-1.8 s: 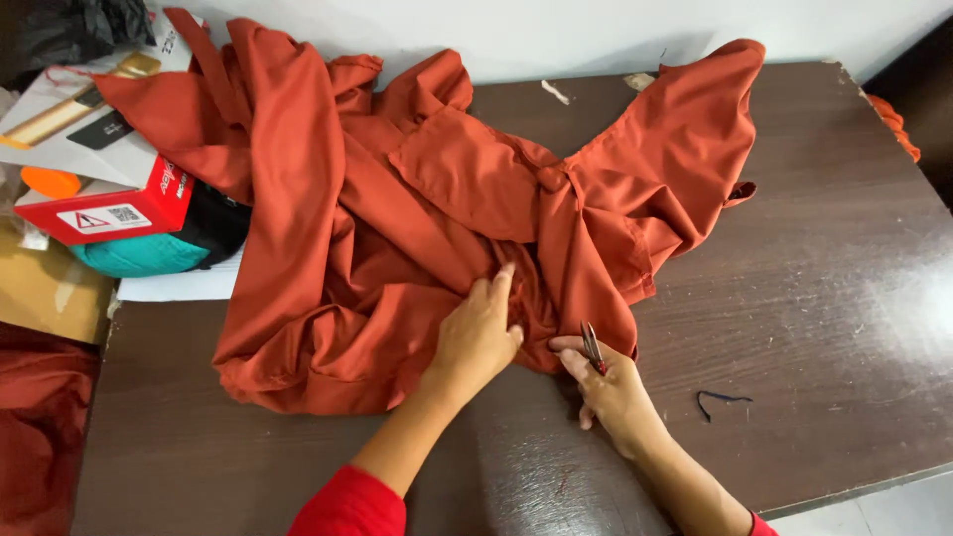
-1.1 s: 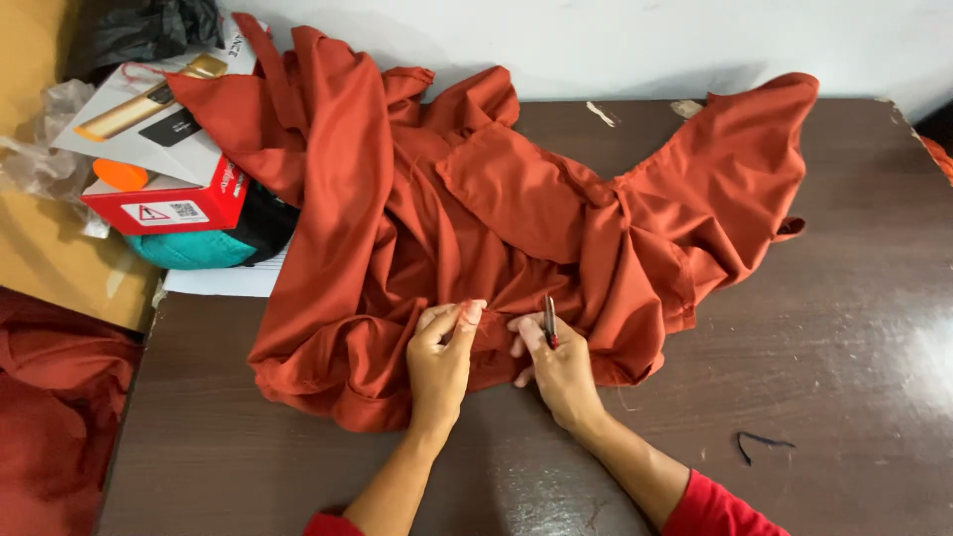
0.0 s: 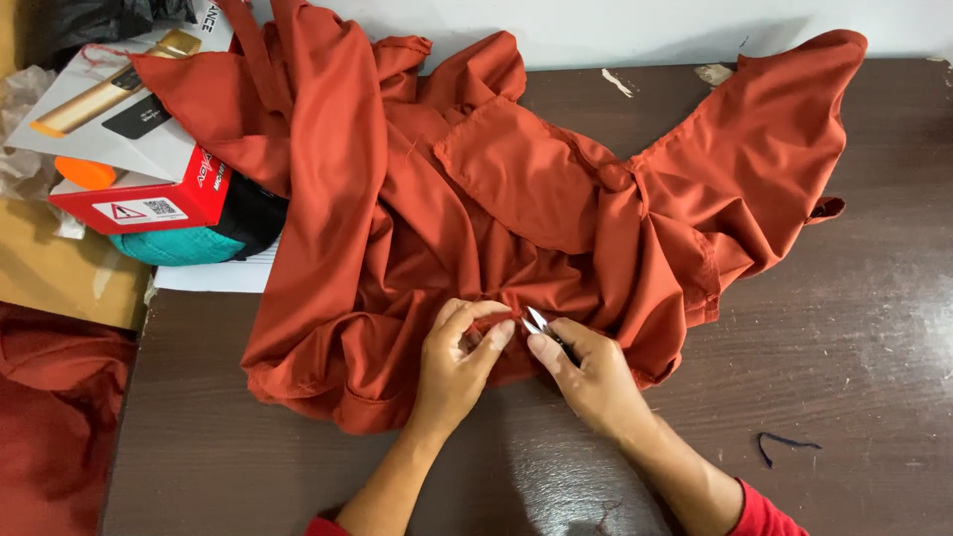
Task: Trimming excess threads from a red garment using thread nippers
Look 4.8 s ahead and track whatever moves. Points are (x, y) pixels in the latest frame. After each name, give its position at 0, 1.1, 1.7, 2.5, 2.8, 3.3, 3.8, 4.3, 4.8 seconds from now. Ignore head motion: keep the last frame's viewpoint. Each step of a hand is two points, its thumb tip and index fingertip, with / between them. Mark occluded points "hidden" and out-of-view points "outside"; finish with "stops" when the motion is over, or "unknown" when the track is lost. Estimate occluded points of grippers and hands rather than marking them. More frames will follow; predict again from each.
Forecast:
red-handled thread nippers: (551, 335) (553, 351) (587, 319) (534, 373) (535, 367) (562, 332) (584, 305) (571, 318) (565, 332)
left hand: (514, 324)/(508, 309) (521, 348)/(523, 335) (515, 334)/(519, 325) (490, 324)/(516, 320) (492, 325)/(518, 321) (494, 319)/(508, 342) outside (519, 331)/(512, 323) (518, 331)/(519, 325)
right hand: (526, 336)/(531, 349) (543, 356)/(555, 373) (546, 330)/(540, 326) (527, 346)/(511, 388) (528, 343)/(515, 386) (523, 332)/(531, 312) (554, 324)/(554, 327) (538, 329)/(536, 332) (533, 338)/(531, 340)

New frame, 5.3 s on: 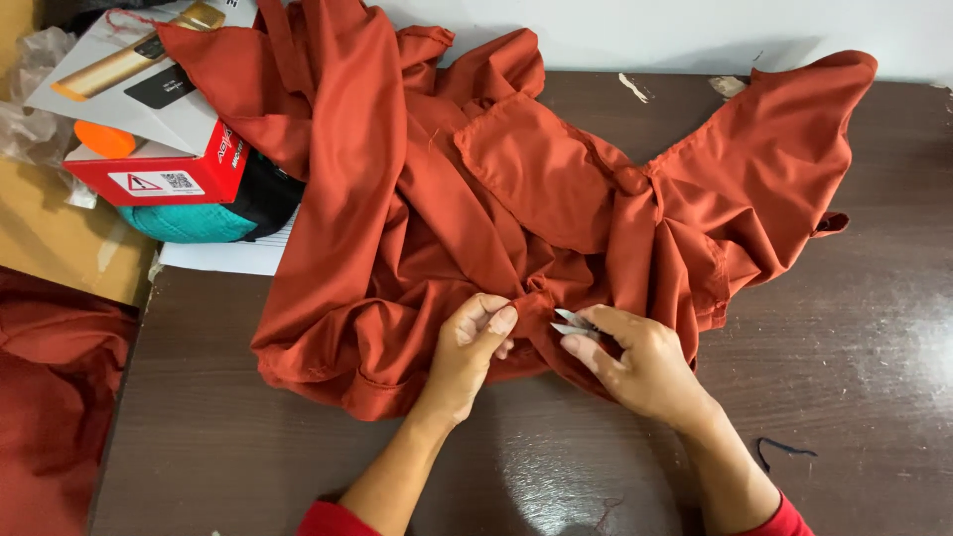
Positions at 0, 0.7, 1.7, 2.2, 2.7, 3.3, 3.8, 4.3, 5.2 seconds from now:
red-handled thread nippers: (584, 328) (567, 337) (559, 344) (545, 359) (555, 348) (571, 417) (564, 401) (568, 335) (591, 356)
right hand: (565, 346)/(572, 322) (546, 343)/(553, 328) (547, 357)/(553, 332) (539, 370)/(541, 345) (543, 355)/(544, 332) (542, 436)/(538, 432) (547, 420)/(538, 423) (552, 351)/(565, 321) (550, 351)/(557, 367)

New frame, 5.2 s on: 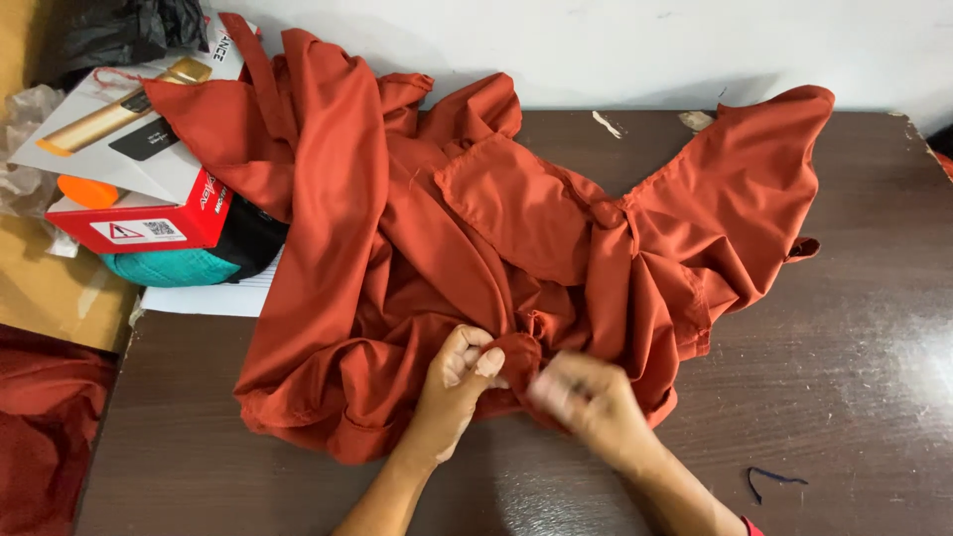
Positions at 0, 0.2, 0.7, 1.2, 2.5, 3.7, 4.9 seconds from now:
red-handled thread nippers: (573, 390) (578, 334) (612, 402) (579, 398) (555, 347) (572, 337) (579, 351)
left hand: (500, 352)/(496, 354) (506, 360)/(516, 341) (500, 354)/(512, 341) (499, 352)/(508, 340) (510, 361)/(519, 358) (513, 363)/(518, 349) (499, 370)/(511, 343)
right hand: (532, 385)/(540, 402) (549, 337)/(561, 365) (583, 420)/(574, 437) (559, 391)/(548, 421) (539, 354)/(557, 337) (572, 338)/(555, 353) (544, 356)/(534, 346)

